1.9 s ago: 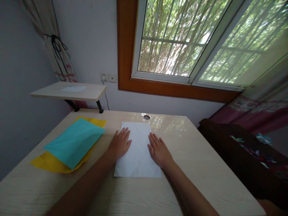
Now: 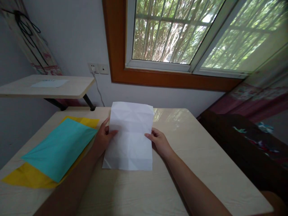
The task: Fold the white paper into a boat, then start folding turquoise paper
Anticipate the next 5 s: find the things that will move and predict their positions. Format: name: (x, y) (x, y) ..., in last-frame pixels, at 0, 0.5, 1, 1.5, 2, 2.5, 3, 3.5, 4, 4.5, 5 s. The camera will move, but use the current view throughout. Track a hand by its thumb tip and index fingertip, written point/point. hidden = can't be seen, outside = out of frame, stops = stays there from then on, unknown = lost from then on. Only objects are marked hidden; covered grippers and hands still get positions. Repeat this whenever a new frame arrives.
white paper sheet: (130, 135) (133, 142) (131, 136) (130, 135) (133, 129) (134, 127) (133, 124) (134, 142) (134, 137) stops
left hand: (117, 130)/(111, 119) (112, 128)/(115, 126) (116, 129)/(112, 122) (114, 127)/(111, 125) (121, 133)/(121, 129) (118, 130)/(117, 132) (118, 131)/(118, 129) (123, 139)/(120, 123) (124, 140)/(125, 130) (125, 139)/(123, 126) (122, 137)/(124, 132)
right hand: (146, 135)/(146, 129) (152, 133)/(151, 135) (147, 136)/(146, 128) (148, 134)/(148, 133) (151, 131)/(150, 129) (153, 129)/(154, 126) (154, 129)/(153, 129) (154, 129)/(152, 128) (149, 134)/(150, 123) (144, 139)/(143, 128) (145, 138)/(143, 133)

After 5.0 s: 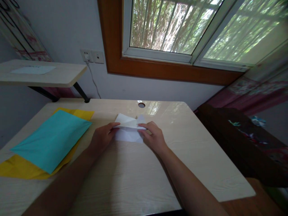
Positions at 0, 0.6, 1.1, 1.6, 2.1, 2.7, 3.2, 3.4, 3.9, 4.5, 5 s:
white paper sheet: (129, 128) (131, 138) (129, 132) (128, 128) (129, 133) (129, 133) (133, 128) (134, 128) (132, 129) (133, 128) (132, 131)
left hand: (117, 129)/(119, 124) (117, 130)/(117, 125) (121, 128)/(119, 119) (118, 126)/(112, 114) (122, 131)/(122, 131) (122, 128)/(121, 129) (122, 134)/(124, 125) (124, 139)/(125, 126) (121, 130)/(122, 131) (119, 127)/(118, 127) (125, 137)/(126, 128)
right hand: (141, 130)/(138, 126) (143, 129)/(141, 130) (137, 132)/(141, 118) (142, 127)/(146, 115) (144, 126)/(140, 123) (139, 130)/(142, 118) (146, 124)/(146, 119) (147, 123)/(146, 119) (145, 125)/(143, 122) (146, 124)/(144, 122) (144, 126)/(149, 119)

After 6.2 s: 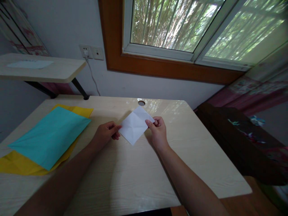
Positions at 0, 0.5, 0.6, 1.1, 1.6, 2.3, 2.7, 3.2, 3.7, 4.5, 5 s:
white paper sheet: (135, 125) (134, 124) (134, 123) (131, 122) (130, 121) (130, 121) (132, 122) (128, 135) (125, 131) (122, 145) (129, 129)
left hand: (122, 126)/(118, 132) (118, 122)/(117, 128) (117, 122)/(117, 127) (114, 120)/(113, 125) (116, 122)/(113, 129) (117, 123)/(113, 129) (118, 123)/(116, 127) (122, 130)/(119, 134) (119, 124)/(119, 131) (117, 122)/(118, 126) (120, 124)/(117, 113)
right hand: (147, 121)/(152, 121) (148, 120)/(151, 122) (148, 120)/(150, 122) (146, 121)/(147, 124) (145, 121)/(147, 124) (145, 121)/(146, 124) (147, 120)/(148, 123) (142, 125)/(141, 127) (135, 130)/(135, 128) (131, 143)/(132, 146) (138, 126)/(140, 131)

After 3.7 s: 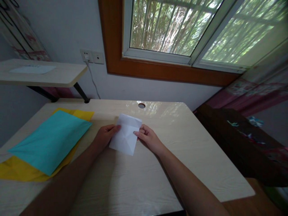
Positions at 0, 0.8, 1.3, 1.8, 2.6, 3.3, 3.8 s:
white paper sheet: (126, 134) (123, 149) (130, 132) (130, 126) (134, 126) (124, 118) (125, 117)
left hand: (120, 127)/(120, 134) (118, 125)/(118, 129) (121, 128)/(117, 116) (120, 127)/(119, 117) (127, 147)/(126, 123) (116, 123)/(116, 125) (110, 120)/(108, 117)
right hand: (136, 133)/(136, 131) (132, 147)/(133, 149) (139, 129)/(141, 134) (145, 124)/(139, 130) (140, 129)/(138, 128) (141, 128)/(140, 129) (142, 126)/(144, 129)

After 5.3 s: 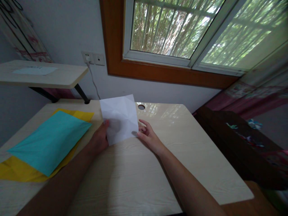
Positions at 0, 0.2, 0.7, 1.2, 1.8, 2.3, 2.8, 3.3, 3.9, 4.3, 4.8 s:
white paper sheet: (120, 119) (121, 119) (124, 126) (129, 129) (133, 135) (128, 128) (126, 128) (128, 131) stops
left hand: (109, 120)/(114, 119) (110, 120)/(115, 119) (117, 126)/(116, 118) (114, 126)/(104, 111) (124, 142)/(131, 140) (116, 137)/(126, 132) (118, 138)/(128, 134) (124, 143)/(133, 132) (124, 144)/(133, 140) stops
right hand: (137, 134)/(139, 121) (136, 134)/(140, 121) (139, 132)/(138, 133) (146, 128)/(145, 124) (144, 129)/(142, 124) (151, 129)/(142, 127) (143, 131)/(140, 128) (141, 131)/(141, 126) (147, 128)/(146, 126) (153, 125)/(152, 122) (139, 134)/(135, 132)

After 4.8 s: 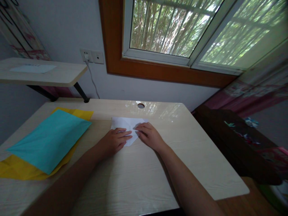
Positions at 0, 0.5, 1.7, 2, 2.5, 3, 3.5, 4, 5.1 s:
left hand: (125, 142)/(133, 137) (126, 142)/(133, 136) (126, 143)/(133, 136) (126, 143)/(133, 135) (125, 141)/(132, 136) (126, 141)/(132, 133) (127, 139)/(132, 131) (128, 142)/(129, 137) (128, 141)/(130, 135)
right hand: (139, 133)/(135, 130) (142, 130)/(139, 128) (148, 124)/(146, 122) (135, 134)/(133, 131) (134, 136)/(130, 128) (133, 139)/(130, 127) (131, 143)/(131, 127) (128, 146)/(128, 130) (141, 130)/(140, 130)

